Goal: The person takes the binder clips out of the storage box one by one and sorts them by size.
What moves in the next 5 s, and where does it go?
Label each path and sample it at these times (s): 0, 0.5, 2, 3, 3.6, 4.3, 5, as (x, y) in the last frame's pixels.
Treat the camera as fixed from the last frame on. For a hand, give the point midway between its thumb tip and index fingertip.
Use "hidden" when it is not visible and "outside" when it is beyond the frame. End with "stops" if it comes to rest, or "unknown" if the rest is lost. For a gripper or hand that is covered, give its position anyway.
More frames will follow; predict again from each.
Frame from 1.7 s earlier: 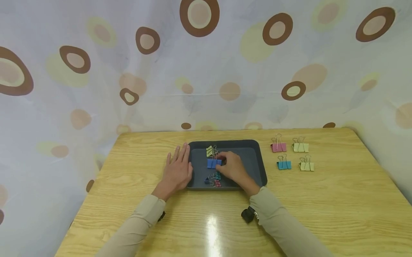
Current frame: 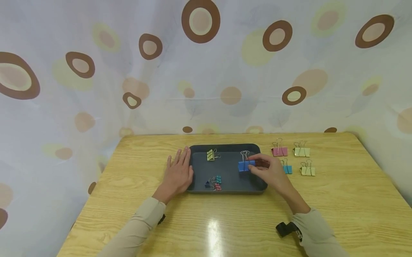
large blue binder clip: (246, 166) (262, 164) (324, 149) stops
right hand: (251, 163) (269, 161) (328, 147) (326, 148) (330, 145) (310, 142) (268, 152)

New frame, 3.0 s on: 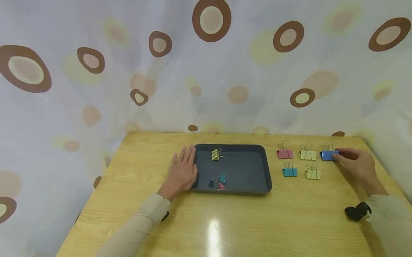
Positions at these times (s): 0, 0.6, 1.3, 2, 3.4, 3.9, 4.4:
right hand: (332, 152) (337, 149) (317, 145) (274, 154) (225, 177) (226, 179) (230, 176)

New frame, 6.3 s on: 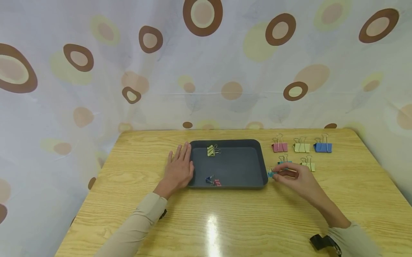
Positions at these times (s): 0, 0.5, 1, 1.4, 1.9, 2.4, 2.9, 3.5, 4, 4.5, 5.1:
small teal binder clip: (271, 175) (285, 178) (290, 181) stops
small blue binder clip: (208, 180) (208, 180) (208, 180) (208, 180) (208, 180) (208, 180) (208, 180) (208, 180) (209, 179) (210, 178) (210, 170)
right hand: (275, 172) (288, 175) (293, 177) (293, 178) (290, 168) (262, 168) (232, 172) (212, 175) (211, 177) (213, 176) (216, 168)

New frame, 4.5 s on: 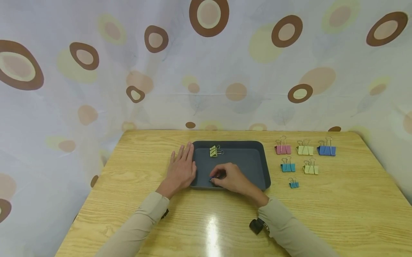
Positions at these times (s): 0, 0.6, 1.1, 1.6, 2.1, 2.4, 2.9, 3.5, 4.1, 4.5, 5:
small blue binder clip: (212, 178) (213, 171) (221, 167) (231, 163) (240, 163) (246, 163) (264, 165) (281, 170) (296, 174) (308, 178) (315, 183)
right hand: (216, 177) (219, 169) (226, 164) (236, 162) (245, 161) (252, 161) (268, 164) (284, 167) (299, 172) (311, 176) (319, 179)

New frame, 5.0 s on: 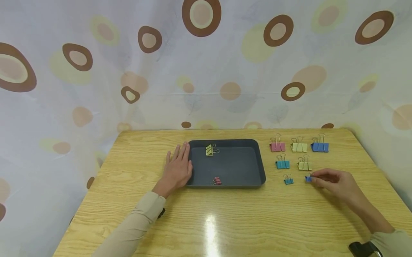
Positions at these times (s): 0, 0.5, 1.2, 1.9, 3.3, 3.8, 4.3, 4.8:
right hand: (313, 176) (313, 177) (301, 164) (268, 158) (219, 147) (214, 147) (211, 152) (214, 153)

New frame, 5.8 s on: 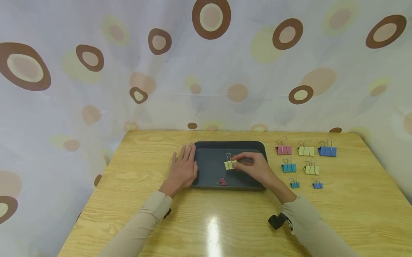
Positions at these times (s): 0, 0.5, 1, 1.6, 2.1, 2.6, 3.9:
medium yellow binder clip: (230, 165) (248, 166) (265, 167) (296, 170) (323, 169) (336, 170) (334, 171)
right hand: (236, 161) (252, 164) (269, 165) (300, 166) (327, 167) (337, 167) (346, 160)

